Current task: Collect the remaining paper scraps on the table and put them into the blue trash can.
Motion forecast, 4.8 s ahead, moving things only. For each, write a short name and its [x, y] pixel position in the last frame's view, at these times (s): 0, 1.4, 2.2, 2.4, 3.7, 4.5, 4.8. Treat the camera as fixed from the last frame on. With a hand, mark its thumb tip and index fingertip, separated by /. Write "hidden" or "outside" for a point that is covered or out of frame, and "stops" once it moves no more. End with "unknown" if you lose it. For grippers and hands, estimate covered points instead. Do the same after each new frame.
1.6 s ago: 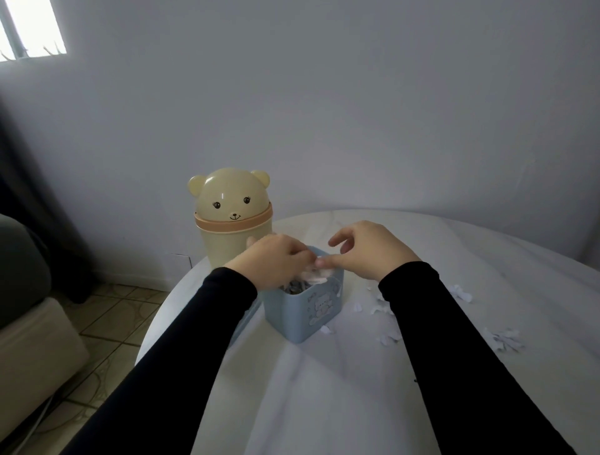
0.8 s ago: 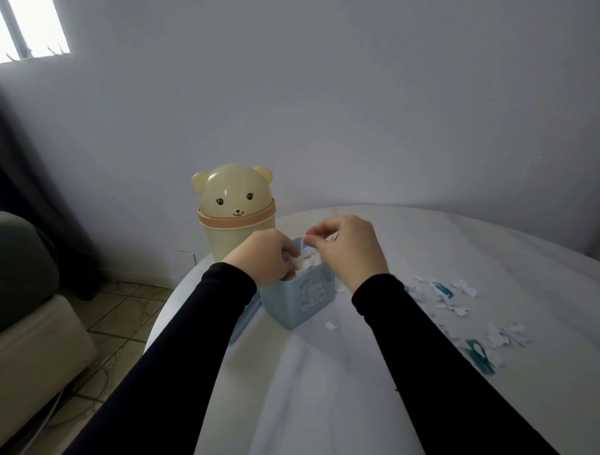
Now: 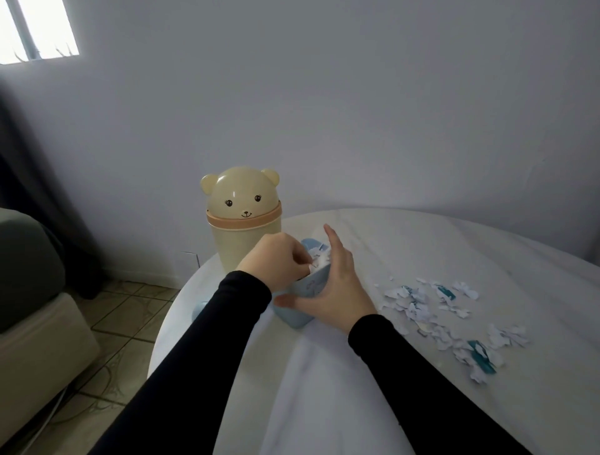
small blue trash can: [302, 289] [315, 274] [309, 278] stops
pile of white and teal paper scraps: [445, 319] [445, 319] [445, 319] [442, 312] [460, 329] [460, 338] [446, 325]
left hand: [304, 262]/[312, 262] [310, 309]/[302, 304] [374, 328]/[362, 316] [401, 319]/[377, 292] [411, 304]/[426, 303] [476, 362]/[442, 308] [408, 314]/[416, 285]
right hand: [274, 302]/[323, 222] [298, 283]/[353, 228] [397, 290]/[390, 274] [439, 304]/[469, 282] [442, 290]/[431, 283] [429, 302]/[421, 283] [437, 300]/[427, 287]

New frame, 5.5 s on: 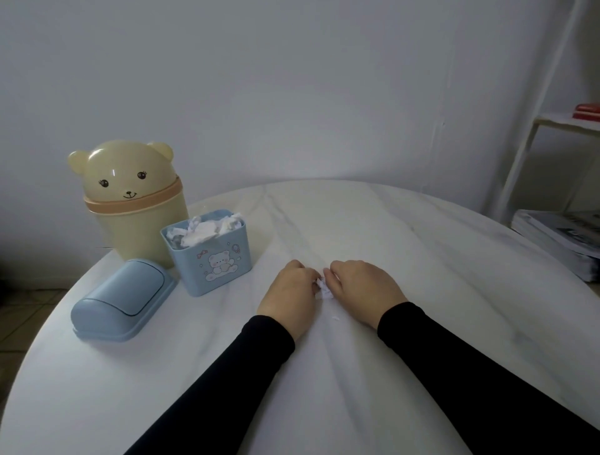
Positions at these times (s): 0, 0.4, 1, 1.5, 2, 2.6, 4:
pile of white and teal paper scraps: [323, 287] [327, 276] [230, 182] [197, 195] [206, 211] [213, 221] [213, 221]
left hand: [308, 280]/[316, 283] [297, 266]/[313, 266] [201, 188]/[216, 188] [191, 200]/[203, 187] [198, 204]/[205, 185] [189, 198]/[209, 185] [192, 235]/[191, 220]
right hand: [326, 266]/[341, 280] [339, 243]/[353, 269] [236, 163]/[252, 191] [202, 179]/[210, 201] [209, 189]/[209, 195] [245, 212]/[218, 193] [183, 258]/[244, 196]

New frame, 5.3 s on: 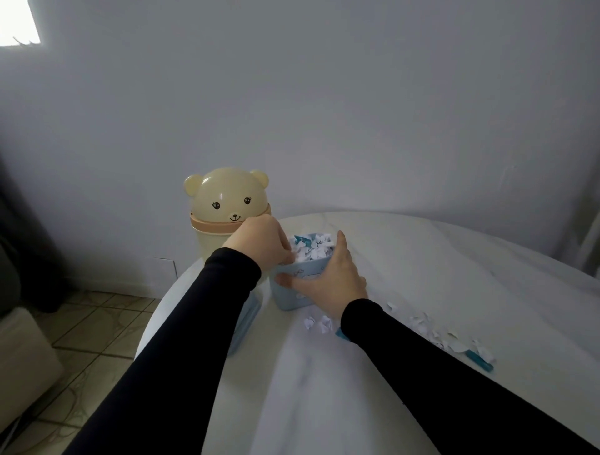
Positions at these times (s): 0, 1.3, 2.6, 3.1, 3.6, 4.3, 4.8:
small handful of paper scraps: [436, 336] [424, 335] [399, 332] [398, 331] [397, 328] [318, 240] [299, 239]
left hand: [289, 254]/[288, 255] [385, 321]/[389, 307] [379, 341]/[381, 313] [384, 326]/[388, 321] [376, 317]/[381, 318] [305, 240]/[304, 239] [296, 249]/[288, 237]
right hand: [272, 277]/[338, 228] [431, 311]/[416, 292] [400, 331]/[396, 298] [402, 330]/[394, 322] [406, 323]/[400, 319] [324, 234]/[322, 229] [300, 234]/[297, 223]

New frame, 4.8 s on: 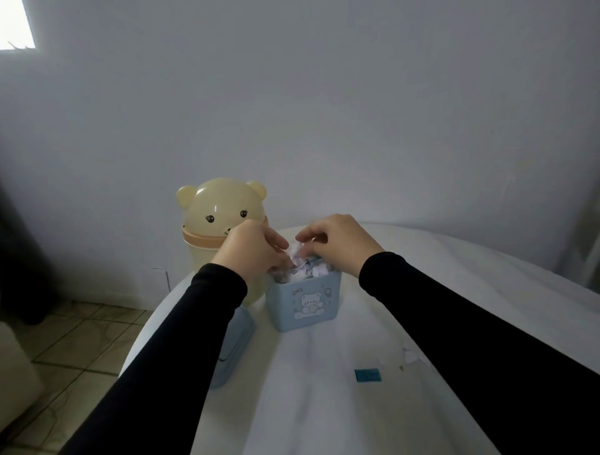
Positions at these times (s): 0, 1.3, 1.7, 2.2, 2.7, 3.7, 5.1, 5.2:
small blue trash can: [304, 296] [304, 296] [310, 297] [310, 296] [322, 305] [316, 302] stops
small handful of paper scraps: [298, 255] [314, 266] stops
pinch of white and teal paper bits: [368, 374] [368, 374] [368, 374] [368, 374] [368, 374] [400, 359] [413, 351] [412, 350]
left hand: [294, 266]/[286, 252] [308, 290]/[293, 243] [320, 288]/[289, 247] [313, 296]/[285, 279] [344, 287]/[340, 260] [388, 357]/[385, 358] [398, 342]/[398, 341] [399, 341]/[401, 337]
right hand: [299, 250]/[296, 237] [309, 271]/[322, 236] [339, 277]/[340, 256] [301, 306]/[334, 239] [380, 299]/[377, 269] [410, 350]/[396, 342] [432, 348]/[412, 339] [428, 347]/[414, 343]

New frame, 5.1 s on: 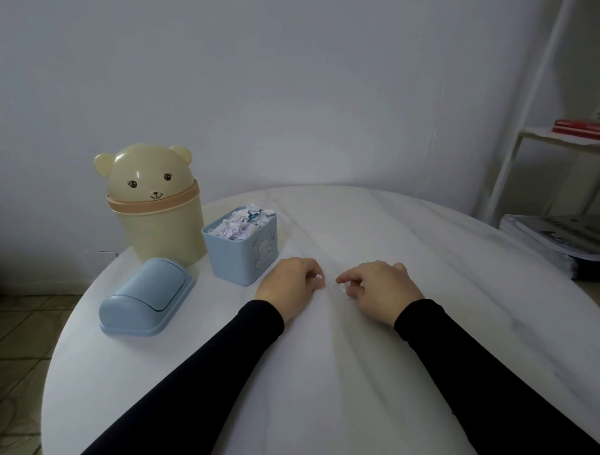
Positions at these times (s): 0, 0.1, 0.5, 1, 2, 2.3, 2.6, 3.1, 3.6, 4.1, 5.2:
small blue trash can: [242, 249] [242, 249] [242, 249] [242, 249] [242, 249] [233, 248] [239, 247] [272, 250] stops
pinch of white and teal paper bits: [330, 282] [330, 282] [331, 283] [259, 216] [230, 221] [230, 222] hidden hidden hidden hidden hidden
left hand: [320, 278]/[321, 277] [321, 277]/[324, 274] [317, 276]/[319, 279] [247, 199]/[250, 204] [221, 208]/[224, 214] [209, 203]/[217, 209] [200, 205]/[208, 210] [217, 253]/[223, 243] [238, 243]/[236, 249] [235, 218]/[238, 224] [258, 208]/[257, 209]
right hand: [347, 278]/[333, 274] [343, 278]/[334, 277] [348, 278]/[341, 277] [274, 213]/[273, 214] [241, 204]/[238, 202] [212, 264]/[259, 194] [220, 260]/[272, 189] [261, 261]/[301, 195] [261, 261]/[298, 199] [259, 262]/[303, 198] [254, 262]/[309, 207]

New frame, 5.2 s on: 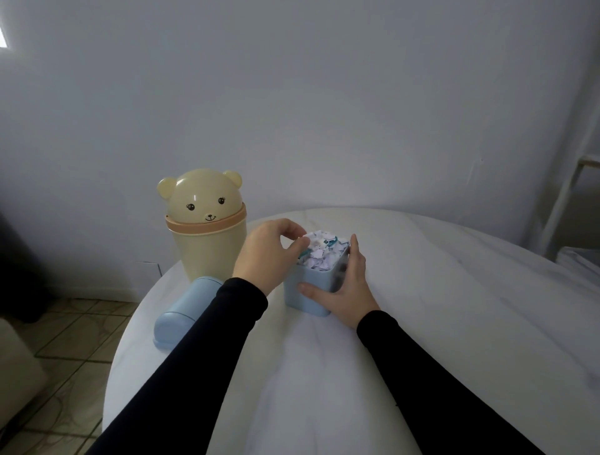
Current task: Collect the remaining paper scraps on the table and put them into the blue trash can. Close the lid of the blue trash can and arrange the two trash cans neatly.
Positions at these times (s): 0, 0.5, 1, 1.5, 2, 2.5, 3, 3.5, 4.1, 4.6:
blue domed swing lid: [187, 313] [187, 313] [187, 313] [197, 315] [297, 237] [321, 231] [320, 239] [318, 245] [316, 247] [309, 248]
left hand: [305, 235]/[304, 235] [287, 237]/[293, 230] [218, 315]/[176, 281] [231, 310]/[190, 284] [309, 259]/[266, 210] [331, 242]/[297, 197] [325, 255]/[288, 207] [322, 265]/[288, 220] [321, 266]/[285, 217] [277, 253]/[258, 231]
right hand: [298, 287]/[352, 234] [296, 291]/[353, 237] [281, 294]/[345, 242] [284, 297]/[347, 243] [281, 298]/[346, 245] [282, 298]/[341, 246] [282, 297]/[345, 245] [284, 299]/[348, 245] stops

